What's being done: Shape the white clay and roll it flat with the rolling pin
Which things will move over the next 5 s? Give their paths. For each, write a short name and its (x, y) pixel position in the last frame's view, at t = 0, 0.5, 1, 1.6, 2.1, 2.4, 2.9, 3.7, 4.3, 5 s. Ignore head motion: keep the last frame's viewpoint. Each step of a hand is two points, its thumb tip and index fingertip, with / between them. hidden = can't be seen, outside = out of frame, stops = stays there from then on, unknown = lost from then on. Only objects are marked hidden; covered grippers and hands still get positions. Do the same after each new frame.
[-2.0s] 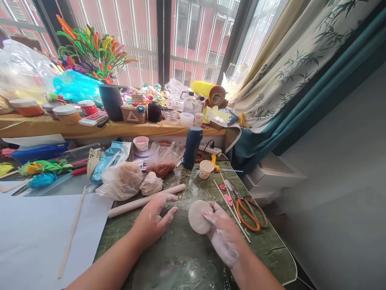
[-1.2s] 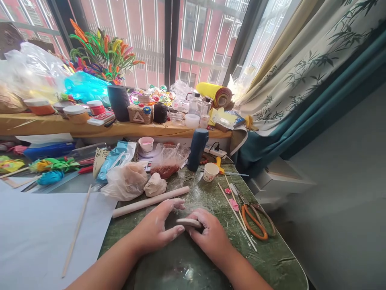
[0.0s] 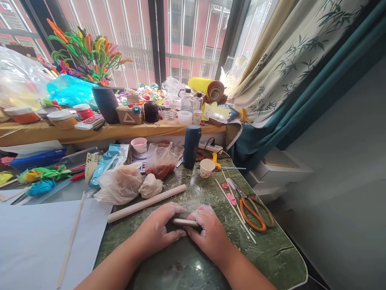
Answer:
left hand: (181, 231)/(185, 216) (178, 225)/(182, 213) (177, 224)/(182, 218) (176, 225)/(182, 217) (177, 224)/(182, 212) (179, 225)/(183, 217) (177, 225)/(183, 214) (178, 224)/(181, 226) (178, 224)/(181, 227) (180, 216)/(180, 216)
right hand: (186, 226)/(188, 229) (190, 224)/(188, 223) (189, 225)/(187, 223) (187, 228)/(187, 224) (188, 224)/(189, 226) (189, 225)/(187, 221) (188, 224)/(189, 225) (194, 223)/(191, 222) (191, 224)/(188, 219) (189, 223)/(188, 220)

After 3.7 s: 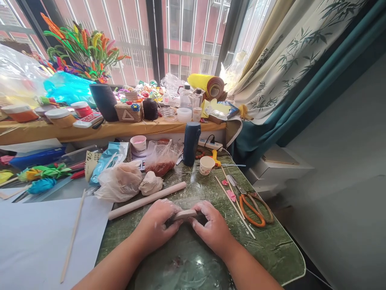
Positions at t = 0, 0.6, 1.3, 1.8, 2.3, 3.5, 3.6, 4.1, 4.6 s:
white clay disc: (185, 214) (184, 215) (183, 215) (184, 216) (171, 216) (185, 221) (184, 224) (182, 223) (183, 229)
left hand: (178, 221)/(181, 222) (178, 220)/(181, 223) (179, 213)/(179, 212) (178, 212)/(178, 202) (161, 197)/(183, 195) (181, 240)/(186, 205) (179, 242)/(188, 208) (187, 249)/(187, 202) (180, 256)/(188, 212)
right hand: (193, 219)/(191, 218) (190, 220)/(188, 216) (189, 219)/(188, 216) (198, 200)/(179, 201) (181, 223)/(183, 195) (186, 218)/(188, 217) (185, 223)/(187, 217) (189, 225)/(188, 219) (192, 244)/(187, 214)

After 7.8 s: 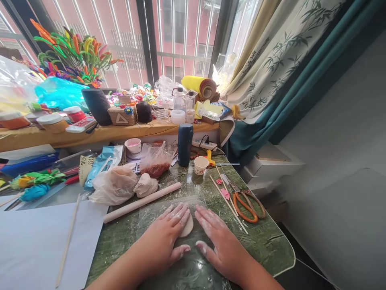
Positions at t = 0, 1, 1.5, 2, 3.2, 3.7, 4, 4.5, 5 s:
left hand: (186, 253)/(194, 214) (210, 216)/(204, 190) (212, 223)/(212, 199) (207, 223)/(212, 199) (173, 260)/(192, 236) (201, 219)/(201, 190) (209, 226)/(208, 193) (202, 227)/(203, 196) (140, 208)/(139, 205)
right hand: (199, 247)/(195, 214) (213, 222)/(210, 202) (215, 220)/(212, 201) (217, 218)/(215, 199) (188, 240)/(176, 217) (216, 203)/(208, 193) (217, 202)/(209, 200) (216, 201)/(209, 199) (211, 206)/(206, 201)

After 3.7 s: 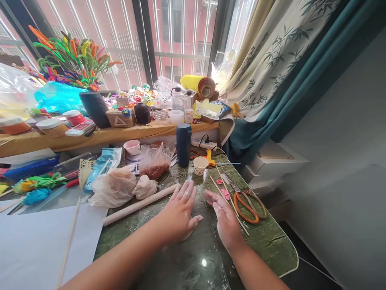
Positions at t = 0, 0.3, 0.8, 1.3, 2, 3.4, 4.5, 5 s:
wooden rolling pin: (142, 204) (142, 204) (142, 204) (147, 201) (179, 211) (178, 218) (173, 215) (178, 233)
left hand: (200, 220)/(200, 190) (208, 227)/(207, 193) (202, 228)/(202, 196) (139, 209)/(138, 206) (164, 219)/(170, 206) (161, 227)/(172, 208) (154, 222)/(163, 215) (155, 255)/(169, 246)
right hand: (215, 203)/(207, 193) (216, 203)/(208, 201) (215, 202)/(208, 199) (210, 206)/(205, 202) (204, 216)/(193, 204) (201, 245)/(193, 218) (203, 225)/(191, 210) (209, 245)/(195, 229)

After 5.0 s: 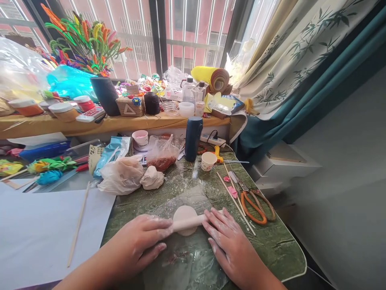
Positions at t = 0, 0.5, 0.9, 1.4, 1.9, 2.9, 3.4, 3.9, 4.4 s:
wooden rolling pin: (183, 225) (181, 226) (182, 219) (194, 225) (182, 215) (184, 222) (184, 222) (185, 210) (184, 225)
left hand: (161, 244)/(175, 237) (166, 241)/(175, 232) (173, 234)/(180, 220) (192, 274)/(204, 246) (170, 227)/(179, 205) (166, 232)/(179, 207) (166, 231)/(179, 206) (174, 215)/(179, 195) (166, 234)/(178, 205)
right hand: (214, 240)/(201, 223) (210, 222)/(199, 212) (205, 215)/(192, 204) (213, 228)/(201, 218) (199, 217)/(187, 199) (212, 243)/(198, 220) (207, 248)/(196, 225) (200, 215)/(198, 198) (191, 269)/(198, 233)

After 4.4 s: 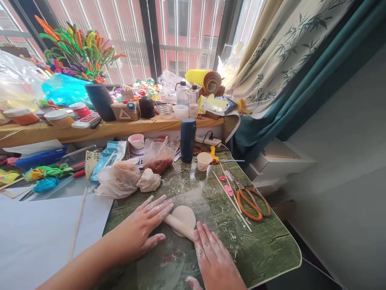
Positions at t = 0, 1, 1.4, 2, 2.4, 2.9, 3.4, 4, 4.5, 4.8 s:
wooden rolling pin: (180, 226) (181, 219) (182, 220) (173, 208) (173, 216) (177, 216) (172, 227) (167, 225) (163, 223) (167, 220)
left hand: (163, 235)/(174, 207) (165, 263)/(171, 224) (170, 275)/(173, 230) (162, 223)/(163, 196) (157, 228)/(162, 200) (160, 228)/(167, 201) (151, 237)/(160, 213) (153, 252)/(155, 221) (156, 261)/(157, 219) (156, 243)/(159, 206)
right hand: (190, 270)/(195, 233) (208, 219)/(193, 198) (204, 221)/(194, 201) (190, 208)/(188, 190) (192, 265)/(185, 236) (202, 240)/(190, 221) (187, 272)/(179, 248) (190, 225)/(181, 205) (179, 207)/(176, 193) (195, 247)/(187, 219)

